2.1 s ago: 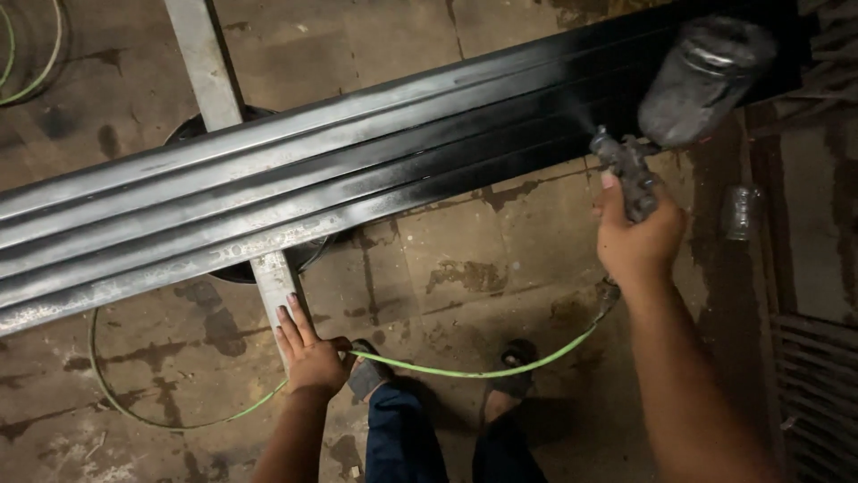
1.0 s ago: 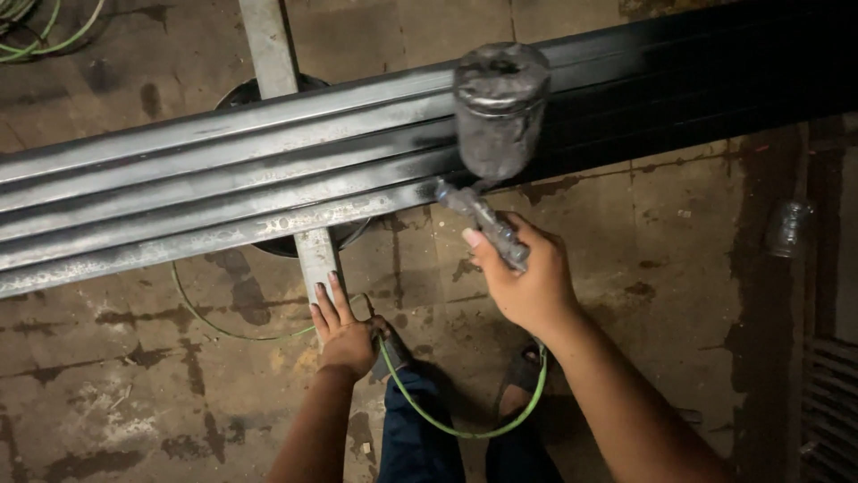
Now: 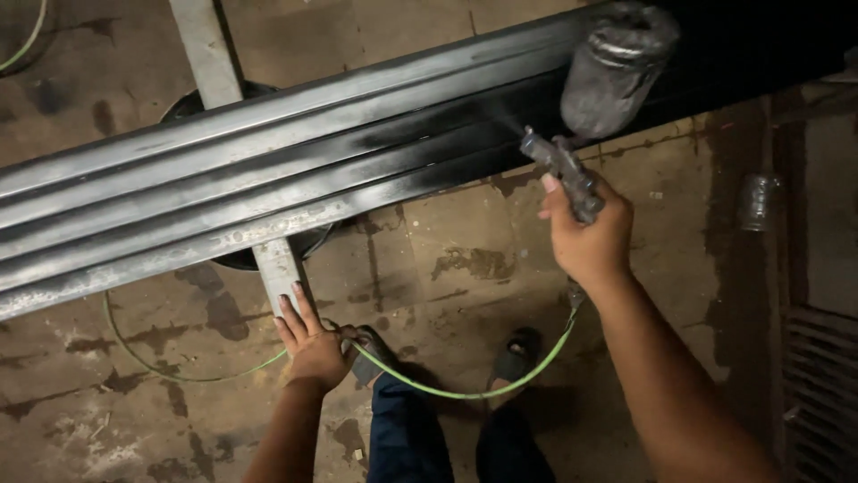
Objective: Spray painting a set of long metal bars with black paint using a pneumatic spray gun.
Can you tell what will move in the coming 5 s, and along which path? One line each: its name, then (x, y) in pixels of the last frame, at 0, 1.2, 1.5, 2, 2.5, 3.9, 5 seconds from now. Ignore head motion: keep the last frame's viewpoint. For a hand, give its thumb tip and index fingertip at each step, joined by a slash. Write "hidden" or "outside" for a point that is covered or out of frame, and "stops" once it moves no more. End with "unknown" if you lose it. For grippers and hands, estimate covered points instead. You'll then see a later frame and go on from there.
pneumatic spray gun with paint cup: (576, 142) (562, 151) (499, 164) (413, 186) (494, 155) (667, 129) (455, 192)
green air hose: (402, 378) (404, 386) (399, 394) (394, 401) (397, 393) (409, 364) (394, 412)
right hand: (552, 181)/(553, 197) (543, 189)/(539, 220) (488, 214)/(491, 224) (412, 236)/(419, 235) (479, 197)/(484, 218) (631, 162)/(629, 180) (454, 243)/(457, 252)

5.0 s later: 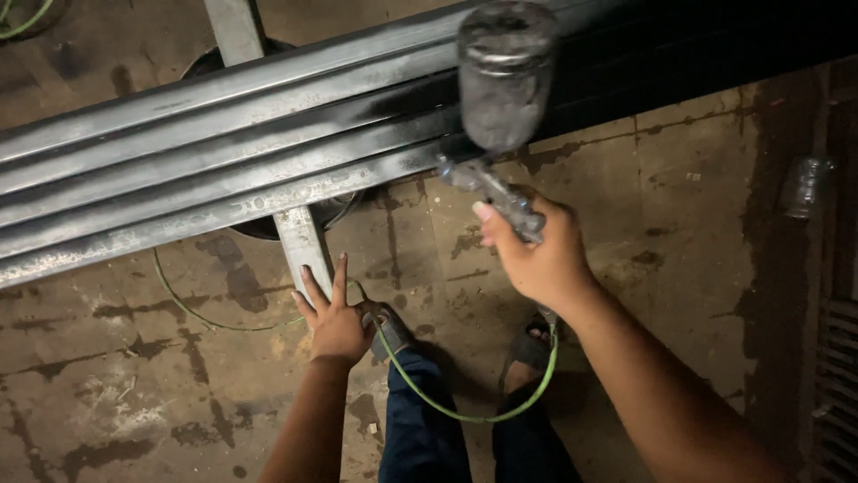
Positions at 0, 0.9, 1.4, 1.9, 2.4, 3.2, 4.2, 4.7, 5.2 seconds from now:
pneumatic spray gun with paint cup: (491, 157) (741, 102) (735, 46) (554, 85) (454, 102) (637, 71) (722, 57) (550, 81) (435, 109)
green air hose: (413, 388) (431, 345) (429, 337) (420, 363) (413, 375) (424, 354) (433, 339) (419, 372) (414, 390)
left hand: (375, 322)/(378, 307) (387, 322)/(380, 318) (385, 320)/(377, 320) (376, 329)/(375, 312) (373, 322)/(374, 308) (380, 326)/(378, 310) (384, 321)/(370, 324) (376, 327)/(377, 310) (371, 321)/(374, 310)
right hand: (487, 213)/(490, 222) (693, 137)/(681, 157) (687, 79)/(681, 99) (531, 126)/(537, 154) (444, 151)/(451, 167) (601, 102)/(593, 130) (681, 82)/(674, 101) (524, 121)/(529, 154) (433, 158)/(438, 174)

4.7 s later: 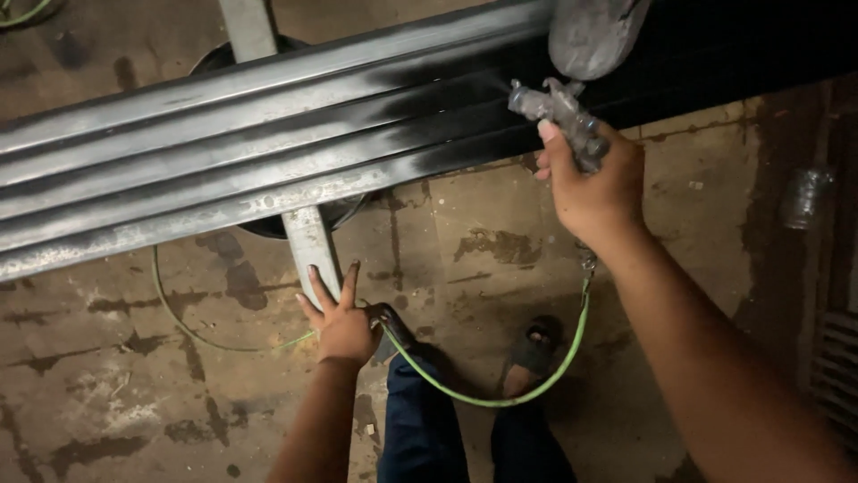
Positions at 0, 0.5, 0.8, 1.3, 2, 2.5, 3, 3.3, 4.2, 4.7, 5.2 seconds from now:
pneumatic spray gun with paint cup: (574, 89) (459, 112) (484, 91) (606, 76) (745, 61) outside (772, 44) (672, 62) (474, 88) (551, 82) (765, 74)
green air hose: (424, 374) (419, 393) (421, 388) (425, 366) (438, 337) (441, 314) (441, 332) (426, 355) (412, 382) (421, 374) (435, 338)
left hand: (382, 329)/(382, 312) (376, 322)/(379, 311) (378, 322)/(377, 313) (382, 332)/(380, 312) (394, 322)/(382, 319) (396, 320)/(380, 330) (389, 321)/(372, 336) (380, 323)/(375, 336) (376, 323)/(373, 313) (379, 324)/(375, 313) (387, 322)/(383, 324)
right hand: (546, 127)/(548, 160) (455, 161)/(459, 177) (473, 139)/(479, 158) (577, 111)/(570, 149) (703, 81)/(689, 98) (795, 67)/(788, 74) (728, 67)/(713, 93) (639, 104)/(626, 119) (467, 139)/(465, 152) (535, 128)/(537, 146) (721, 98)/(717, 110)

